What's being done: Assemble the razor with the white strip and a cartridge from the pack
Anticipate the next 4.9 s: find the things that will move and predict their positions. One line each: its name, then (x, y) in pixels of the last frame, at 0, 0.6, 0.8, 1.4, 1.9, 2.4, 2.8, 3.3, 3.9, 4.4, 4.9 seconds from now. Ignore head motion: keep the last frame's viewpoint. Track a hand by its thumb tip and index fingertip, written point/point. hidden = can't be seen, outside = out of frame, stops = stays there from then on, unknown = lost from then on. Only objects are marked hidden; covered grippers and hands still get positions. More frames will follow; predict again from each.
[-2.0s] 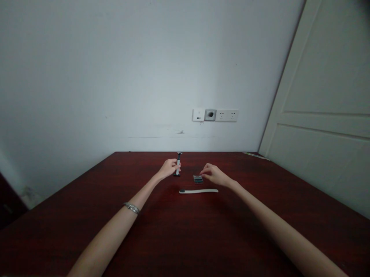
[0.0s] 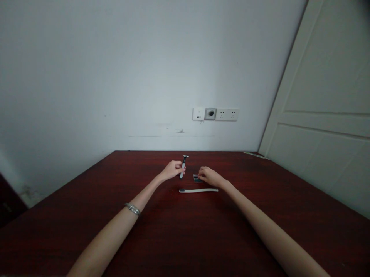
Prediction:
dark razor cartridge with green strip: (197, 176) (194, 169) (193, 168) (190, 170) (188, 171) (189, 171) (190, 170) (193, 155) (189, 155) (188, 157) (186, 157)
right hand: (198, 176)/(199, 179) (197, 170)/(196, 173) (196, 168)/(195, 170) (192, 170)/(191, 172) (192, 170)/(189, 170) (193, 172)/(191, 168) (193, 172)/(190, 169) (196, 157)/(194, 155) (194, 157)/(192, 154) (192, 158)/(189, 156) (191, 159)/(188, 156)

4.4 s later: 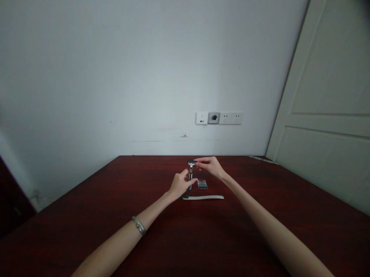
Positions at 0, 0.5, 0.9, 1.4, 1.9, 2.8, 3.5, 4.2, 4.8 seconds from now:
grey and black razor handle: (191, 175) (190, 176) (190, 176) (190, 177) (190, 177) (189, 178) (188, 177) (184, 166) (186, 167)
dark razor cartridge with green strip: (192, 162) (191, 163) (191, 163) (191, 163) (191, 163) (191, 164) (190, 163) (180, 153) (184, 155)
left hand: (197, 180)/(189, 181) (195, 179)/(188, 180) (195, 179)/(188, 181) (195, 179)/(188, 181) (195, 179)/(189, 182) (194, 178)/(190, 182) (193, 176)/(192, 179) (187, 164)/(187, 158) (189, 166)/(190, 161)
right hand: (196, 164)/(194, 161) (195, 165)/(193, 162) (195, 164)/(192, 162) (196, 165)/(193, 163) (196, 165)/(193, 163) (196, 165)/(192, 165) (195, 166)/(191, 164) (191, 172)/(192, 176) (188, 177)/(189, 179)

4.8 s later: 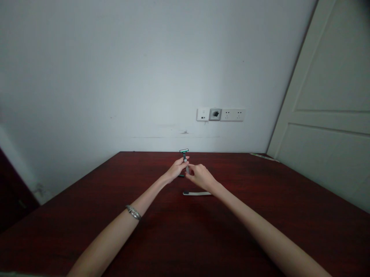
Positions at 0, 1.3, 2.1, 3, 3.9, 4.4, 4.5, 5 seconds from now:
grey and black razor handle: (186, 163) (191, 179) stops
dark razor cartridge with green strip: (184, 151) (188, 170) stops
dark razor cartridge with green strip: (182, 176) (182, 176) (181, 177) (181, 175) (191, 170) (201, 177) stops
left hand: (189, 162)/(190, 158) (174, 154)/(178, 157) (178, 176)/(179, 174) (179, 175)/(179, 175) (190, 172)/(190, 170) (182, 169)/(182, 167) (182, 169)/(182, 168) (182, 171)/(182, 171)
right hand: (188, 173)/(189, 175) (189, 186)/(192, 182) (206, 165)/(209, 173) (207, 165)/(208, 170) (195, 172)/(194, 171) (204, 177)/(204, 177) (204, 178)/(205, 178) (206, 180)/(205, 180)

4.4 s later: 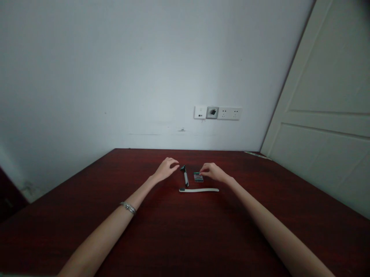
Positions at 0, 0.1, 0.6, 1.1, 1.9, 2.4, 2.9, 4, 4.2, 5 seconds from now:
grey and black razor handle: (186, 177) (186, 177) (186, 177) (186, 177) (186, 177) (186, 177) (186, 177) (187, 177) (186, 177) (231, 156)
white toothbrush-like strip: (199, 190) (199, 190) (199, 190) (199, 190) (200, 191) (203, 188) (252, 178) (255, 181) stops
dark razor cartridge with green strip: (183, 167) (183, 167) (183, 167) (183, 167) (183, 167) (183, 167) (183, 167) (183, 168) (183, 168) (227, 147)
left hand: (179, 166)/(179, 164) (178, 166)/(179, 165) (178, 168)/(179, 168) (178, 168)/(179, 168) (175, 163)/(175, 164) (176, 165)/(176, 167) (182, 174)/(180, 177) (170, 161)/(171, 163) (171, 161)/(172, 163) (195, 176)/(195, 169)
right hand: (200, 174)/(200, 174) (201, 175)/(201, 175) (202, 177)/(201, 177) (201, 177)/(200, 178) (204, 191)/(202, 190) (207, 188)/(207, 189) (251, 178)/(253, 179) (185, 175)/(188, 172) (185, 178)/(186, 173) (233, 160)/(234, 159)

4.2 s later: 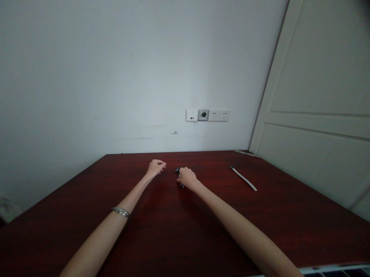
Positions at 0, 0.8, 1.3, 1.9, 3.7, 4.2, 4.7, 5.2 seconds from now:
grey and black razor handle: (180, 179) (222, 156) (251, 172) (248, 172) (248, 176) stops
clear cartridge pack: (193, 179) (193, 179) (195, 177) (196, 176) hidden hidden (254, 175) (254, 175)
dark razor cartridge with green strip: (177, 170) (217, 148) (245, 165) (241, 166) stops
left hand: (165, 164)/(166, 166) (189, 177)/(189, 171) (195, 181)/(198, 172) (196, 181)/(198, 172) (167, 170)/(166, 168) (163, 170)/(163, 169) (162, 170)/(161, 170) (161, 175)/(159, 173)
right hand: (179, 180)/(180, 175) (223, 160)/(224, 159) (253, 175)/(253, 175) (250, 174)/(250, 173) unknown

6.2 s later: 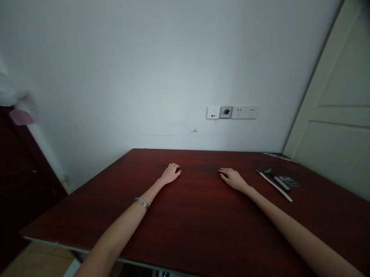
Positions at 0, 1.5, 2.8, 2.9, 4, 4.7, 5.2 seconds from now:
white toothbrush-like strip: (275, 185) (273, 183) (208, 165) (208, 165) (204, 176) (207, 177) (207, 178)
left hand: (181, 171)/(180, 169) (180, 170)/(181, 169) (208, 155)/(209, 159) (208, 156)/(208, 160) (205, 173)/(204, 174) (207, 175)/(204, 175) (208, 176)/(205, 175)
right hand: (221, 175)/(218, 171) (270, 181)/(272, 181) (208, 169)/(208, 173) (208, 169)/(208, 173) (272, 171)/(272, 174) (280, 178)/(283, 181) (283, 180)/(285, 181)

